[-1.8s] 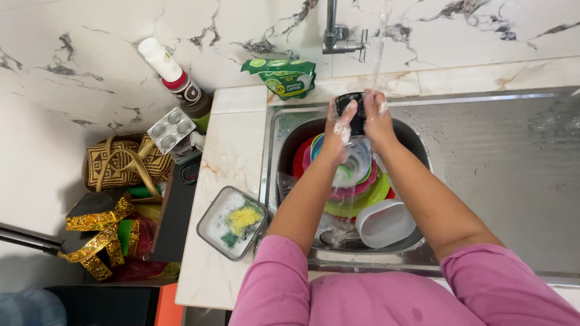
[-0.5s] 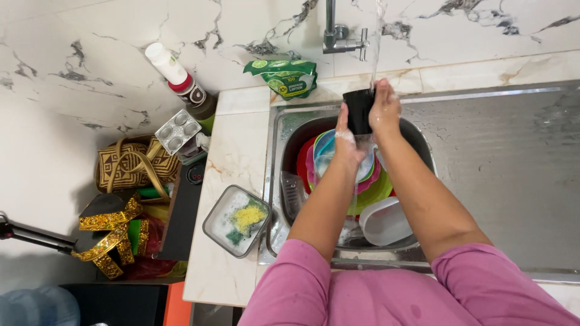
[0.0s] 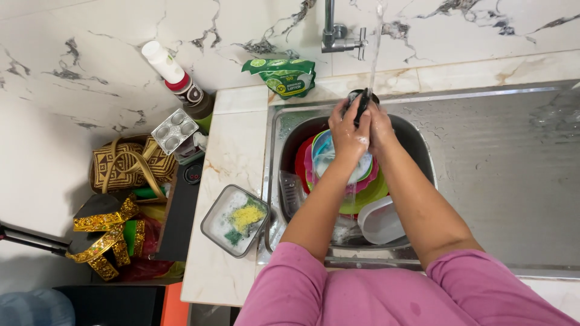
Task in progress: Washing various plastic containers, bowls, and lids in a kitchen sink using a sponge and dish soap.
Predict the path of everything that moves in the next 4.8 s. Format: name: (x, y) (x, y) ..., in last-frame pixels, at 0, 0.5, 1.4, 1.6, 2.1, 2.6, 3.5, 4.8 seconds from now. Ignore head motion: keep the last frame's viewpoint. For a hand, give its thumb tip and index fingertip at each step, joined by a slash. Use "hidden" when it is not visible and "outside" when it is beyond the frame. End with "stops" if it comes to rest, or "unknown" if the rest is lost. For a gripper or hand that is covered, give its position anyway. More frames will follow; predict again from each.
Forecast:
black mug: (362, 103) (368, 105) (366, 120) (362, 116) (369, 128) (367, 122) (354, 118) (349, 121)
left hand: (368, 113)/(360, 98) (343, 110)/(351, 106) (327, 118)/(358, 113) (332, 120)/(363, 118) (376, 93)/(376, 96) (344, 89)/(354, 93) (323, 118)/(357, 116) (344, 123)/(330, 116)
right hand: (368, 100)/(360, 101) (372, 99)/(380, 96) (359, 117)/(384, 88) (357, 115)/(383, 86) (390, 115)/(363, 116) (377, 102)/(383, 96) (346, 119)/(363, 91) (359, 101)/(359, 115)

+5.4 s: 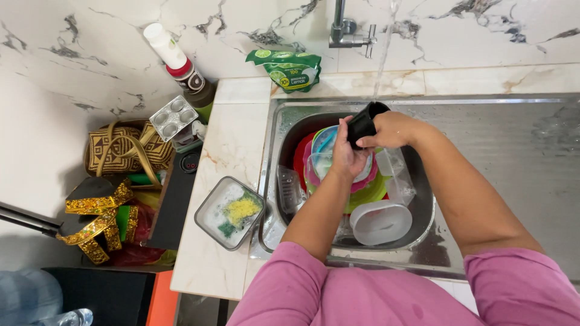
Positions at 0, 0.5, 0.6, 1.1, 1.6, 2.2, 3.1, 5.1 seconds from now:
black mug: (365, 124) (363, 125) (361, 127) (375, 137) (374, 129) (369, 133) (349, 143) hidden
chrome tap handle: (371, 41) (371, 41) (371, 41) (371, 41) (371, 41) (369, 42) (365, 27) hidden
left hand: (340, 121)/(354, 116) (348, 124)/(353, 118) (345, 124)/(359, 120) (388, 115)/(377, 107) (383, 133)/(375, 104) (361, 126)/(362, 111) (328, 134)/(357, 135) (314, 201)/(312, 195)
right hand: (357, 146)/(369, 143) (347, 138)/(371, 142) (343, 125)/(368, 133) (390, 115)/(371, 115) (380, 97)/(379, 112) (360, 70)/(371, 27) (363, 121)/(362, 115) unknown

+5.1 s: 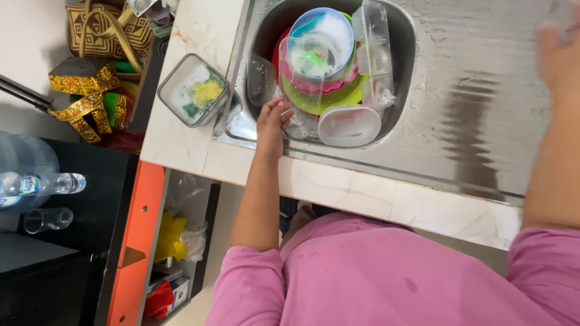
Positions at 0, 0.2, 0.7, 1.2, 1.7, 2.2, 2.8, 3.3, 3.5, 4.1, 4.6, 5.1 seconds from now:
clear round plastic cup: hidden hidden (316, 35) (326, 38) (292, 39) (287, 32) (281, 19) (271, 38) (267, 45) (356, 89) stops
small beige cup: hidden hidden hidden (337, 45) (315, 48) (304, 44) (321, 67) (323, 69) (324, 69) (327, 71) (289, 82) (288, 78)
clear rectangular plastic lid: (302, 72) (302, 72) (302, 72) (302, 72) (302, 72) (302, 72) (302, 72) (302, 72) (302, 72) (281, 71) (269, 50) (269, 50)
left hand: (280, 104)/(281, 98) (281, 106)/(282, 100) (272, 107)/(279, 101) (271, 37)/(279, 31) (292, 29)/(315, 19) (285, 18)/(301, 11) (302, 12)/outside (281, 35)/(290, 20) (280, 45)/(283, 23) (300, 115)/(286, 69) (280, 73)/(297, 69) (288, 91)/(300, 86)

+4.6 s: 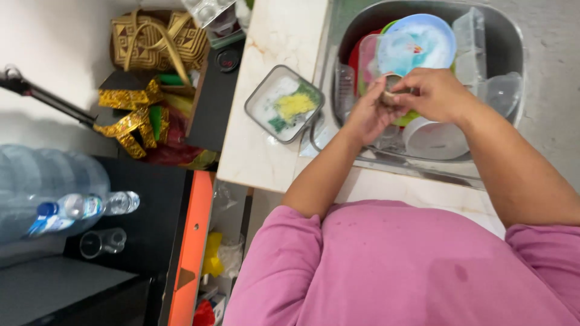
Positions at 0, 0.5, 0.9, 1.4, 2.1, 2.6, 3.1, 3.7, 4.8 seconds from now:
yellow and green sponge: (295, 103) (290, 101) (302, 77) (401, 82) (398, 84) (406, 83) (406, 92) (420, 92) (444, 72)
small beige cup: (391, 88) (392, 83) (392, 79) (393, 74) (387, 66) (393, 69) (395, 73) (391, 76) (405, 96)
left hand: (379, 79)/(395, 74) (383, 97)/(393, 91) (365, 89)/(381, 92) (374, 65)/(397, 75) (392, 63)/(394, 56) (397, 68)/(400, 60) (400, 73)/(403, 63) (392, 78)/(398, 69) (402, 96)/(405, 84)
right hand: (399, 93)/(395, 83) (307, 96)/(295, 89) (313, 88)/(316, 73) (401, 96)/(401, 78) (390, 98)/(388, 88) (394, 94)/(393, 86) (393, 97)/(394, 88) (397, 99)/(393, 92) (409, 88)/(426, 61)

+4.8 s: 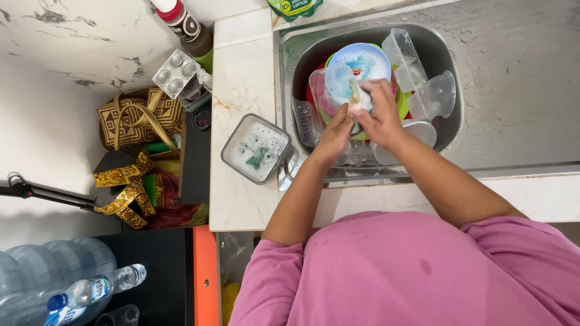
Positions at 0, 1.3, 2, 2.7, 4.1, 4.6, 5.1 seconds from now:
yellow and green sponge: (359, 98) (370, 96) (366, 82) (376, 78) (355, 94) (279, 122) (269, 137)
small beige cup: (354, 116) (353, 110) (356, 118) (355, 96) (346, 106) (344, 111) (342, 115)
left hand: (353, 115)/(354, 104) (346, 117)/(353, 108) (353, 117)/(354, 110) (357, 111)/(354, 92) (339, 95)/(348, 89) (330, 113)/(339, 106) (329, 103)/(343, 104)
right hand: (352, 109)/(359, 85) (363, 101)/(358, 88) (354, 91)/(353, 85) (364, 78)/(363, 72) (345, 105)/(346, 89) (278, 135)/(279, 117) (333, 46)/(330, 38)

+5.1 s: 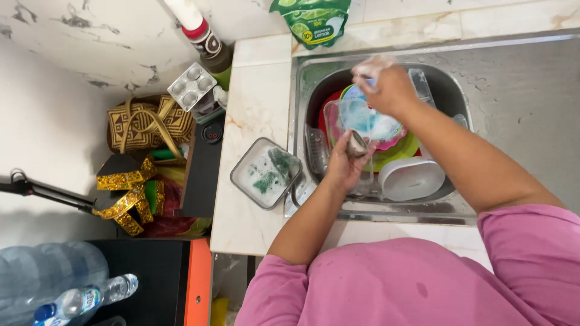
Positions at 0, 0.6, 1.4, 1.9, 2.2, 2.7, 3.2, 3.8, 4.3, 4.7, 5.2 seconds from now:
small beige cup: (356, 145) (372, 121) (380, 98) (384, 70) (387, 80) (392, 96) (395, 97) (392, 93) (391, 94) (393, 94) (393, 89)
left hand: (345, 133)/(358, 134) (352, 107)/(380, 113) (365, 84)/(383, 89) (388, 65)/(383, 59) (405, 74)/(407, 72) (378, 83)/(391, 87) (383, 79)/(400, 88) (377, 79)/(396, 87) (384, 83)/(391, 83) (379, 84)/(388, 76) (388, 90)/(390, 77)
right hand: (356, 82)/(355, 74) outside outside (400, 63)/(388, 61) (404, 77)/(391, 75) (391, 95)/(396, 84) (394, 108)/(395, 102) (401, 107)/(395, 98) (398, 109)/(395, 104) (384, 111)/(399, 77) (387, 104)/(400, 76)

